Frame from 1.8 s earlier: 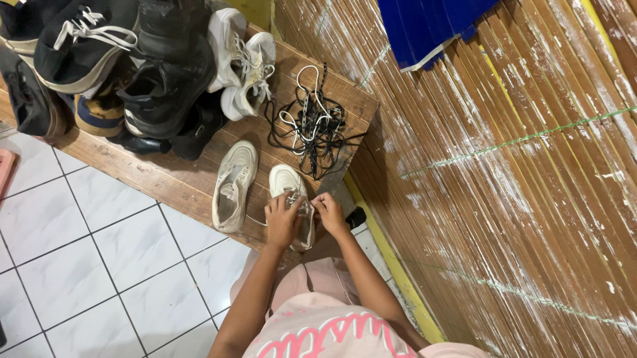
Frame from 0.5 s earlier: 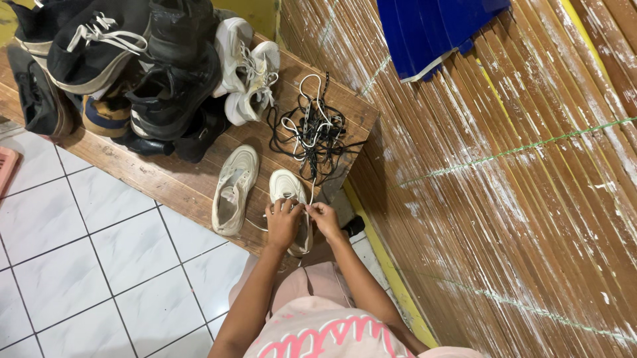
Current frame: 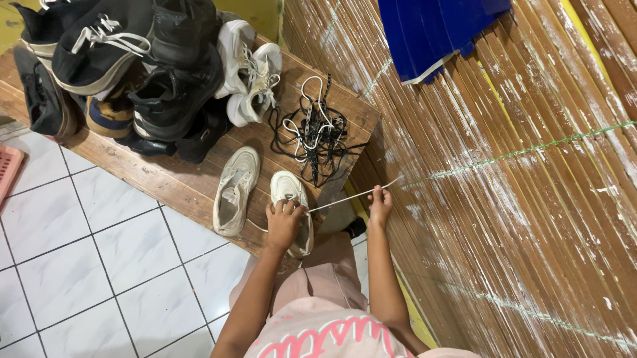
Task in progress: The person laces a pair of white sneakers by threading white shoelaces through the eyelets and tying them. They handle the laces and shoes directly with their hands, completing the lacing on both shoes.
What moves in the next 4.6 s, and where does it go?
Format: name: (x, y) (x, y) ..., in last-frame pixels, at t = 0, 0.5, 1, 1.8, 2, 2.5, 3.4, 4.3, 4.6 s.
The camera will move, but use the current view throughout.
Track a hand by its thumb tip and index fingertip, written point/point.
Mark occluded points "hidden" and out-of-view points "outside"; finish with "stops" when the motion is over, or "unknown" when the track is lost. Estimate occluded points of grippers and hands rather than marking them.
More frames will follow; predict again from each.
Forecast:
white shoelace: (323, 206) (297, 209) (294, 211) (291, 209) (291, 209) (292, 206) (295, 203) (291, 209) (291, 213)
left hand: (297, 216)/(303, 208) (299, 223)/(281, 211) (284, 227)/(275, 224) (268, 205)/(269, 219) (270, 198)/(271, 212) (295, 186)/(287, 189) (293, 196)/(284, 189) (250, 191)/(255, 188) (233, 199)/(235, 196)
right hand: (378, 183)/(376, 186) (312, 210)/(312, 218) (305, 221)/(310, 213) (313, 200)/(306, 205) (311, 198)/(304, 201) (292, 194)/(290, 186) (297, 195)/(294, 192) (332, 184)/(327, 182) (334, 185)/(329, 184)

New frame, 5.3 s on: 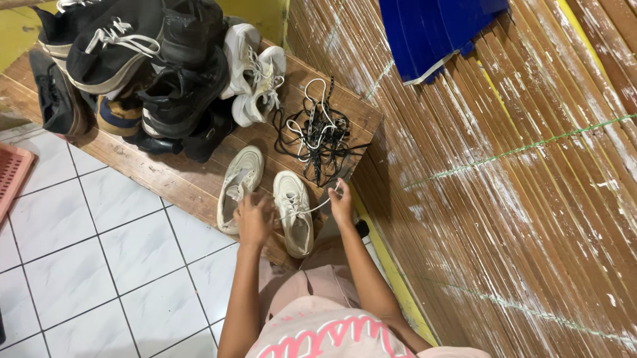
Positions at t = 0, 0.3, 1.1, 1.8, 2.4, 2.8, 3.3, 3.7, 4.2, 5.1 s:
left hand: (272, 212)/(270, 199) (289, 219)/(289, 207) (287, 217)/(284, 226) (281, 193)/(289, 199) (272, 193)/(282, 206) (282, 207)/(279, 204) (288, 220)/(283, 219) (284, 218)/(279, 224) (287, 196)/(295, 202) (291, 207)/(296, 199)
right hand: (330, 189)/(335, 179) (307, 214)/(301, 204) (314, 206)/(310, 213) (310, 198)/(301, 199) (309, 204)/(300, 204) (307, 204)/(305, 213) (316, 215)/(313, 197) (314, 214)/(313, 218) (309, 201)/(302, 199) (304, 199)/(302, 193)

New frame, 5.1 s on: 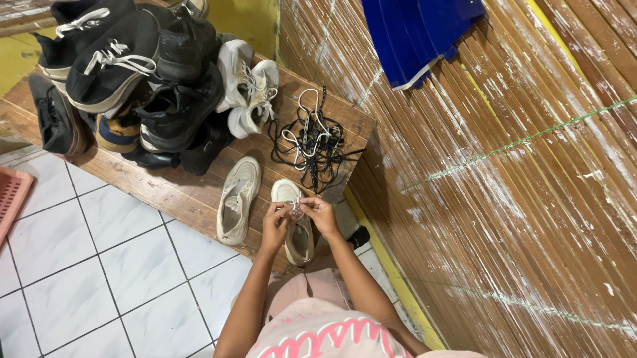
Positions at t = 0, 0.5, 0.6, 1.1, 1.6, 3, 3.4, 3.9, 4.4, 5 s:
left hand: (290, 214)/(294, 206) (296, 212)/(288, 210) (295, 212)/(288, 210) (297, 214)/(293, 210) (294, 215)/(293, 210) (278, 213)/(281, 211) (275, 216)/(282, 211) (273, 218)/(277, 216) stops
right hand: (302, 206)/(300, 201) (300, 212)/(297, 208) (298, 214)/(295, 207) (302, 206)/(298, 205) (299, 218)/(299, 215) (312, 207)/(308, 207) (320, 206)/(318, 206) (321, 201)/(318, 205) (322, 200)/(320, 204) (315, 206)/(317, 203)

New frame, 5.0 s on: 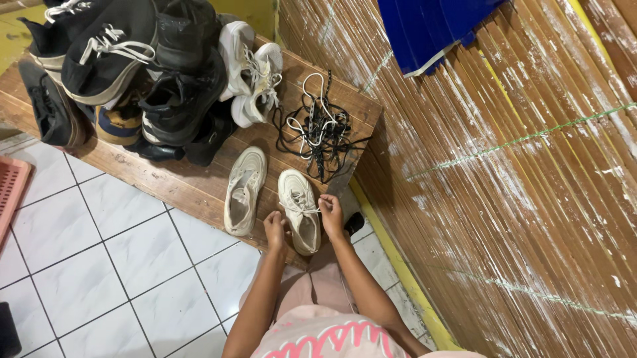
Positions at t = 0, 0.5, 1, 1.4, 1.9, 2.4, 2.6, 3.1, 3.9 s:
white shoelace: (310, 117) (310, 117) (310, 117) (309, 125) (308, 124) (310, 137) (314, 142) (291, 149) (248, 168)
left hand: (278, 211)/(277, 210) (282, 208)/(274, 207) (296, 184)/(293, 177) (304, 179)/(307, 170) (301, 170)/(300, 161) (297, 162)/(301, 166) (299, 160)/(299, 161) (233, 149)/(240, 144) (232, 162)/(246, 161)
right hand: (319, 197)/(321, 194) (309, 207)/(306, 204) (313, 160)/(308, 154) (307, 169)/(305, 161) (309, 156)/(310, 147) (316, 154)/(313, 146) (321, 154)/(316, 137) (329, 146)/(321, 145) (330, 157)/(325, 131)

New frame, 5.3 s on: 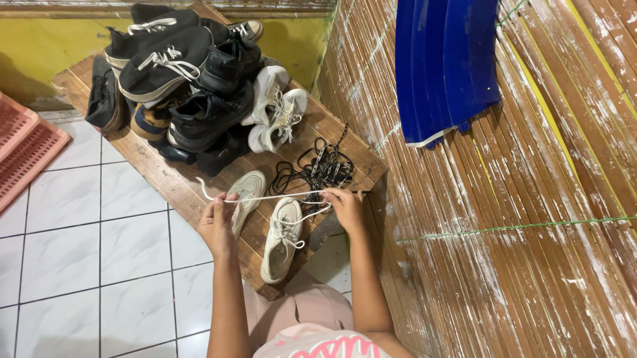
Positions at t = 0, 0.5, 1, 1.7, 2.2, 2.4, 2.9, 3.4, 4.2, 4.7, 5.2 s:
white shoelace: (284, 196) (298, 191) (313, 208) (304, 195) (304, 201) (306, 202) (308, 203) (306, 202) (308, 205) (239, 195) (220, 187)
left hand: (216, 199)/(224, 195) (211, 193)/(220, 189) (281, 218)/(285, 221) (256, 224)/(249, 202) (252, 213)/(252, 205) (252, 212)/(253, 209) (248, 206)/(254, 204) (249, 207)/(253, 203) (244, 203)/(245, 198) (150, 149)/(148, 148) (124, 139)/(121, 143)
right hand: (325, 194)/(321, 192) (364, 188)/(366, 182) (277, 209)/(274, 208) (281, 194)/(279, 192) (258, 210)/(262, 206) (260, 208)/(264, 207) (259, 206)/(263, 206) (255, 205)/(261, 206) (249, 210)/(256, 203) (246, 206)/(253, 202) (252, 205)/(257, 200)

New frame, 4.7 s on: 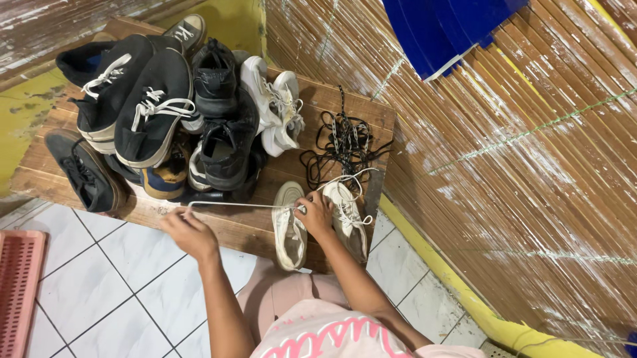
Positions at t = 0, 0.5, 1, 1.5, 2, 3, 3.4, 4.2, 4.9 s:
white shoelace: (289, 206) (272, 208) (317, 194) (326, 194) (327, 183) (325, 186) stops
left hand: (187, 210)/(183, 211) (162, 215)/(162, 220) (294, 195)/(290, 192) (277, 198)/(276, 195) (289, 215)/(284, 205) (280, 213)/(285, 203) (282, 214)/(284, 203) (283, 214)/(284, 203) (273, 200)/(271, 199)
right hand: (294, 213)/(298, 206) (301, 209)/(302, 202) (313, 205)/(308, 184) (352, 181)/(353, 178) (298, 203)/(300, 202) (291, 210)/(292, 210) (290, 210)/(291, 209) (289, 210)/(291, 208) (293, 204)/(293, 200)

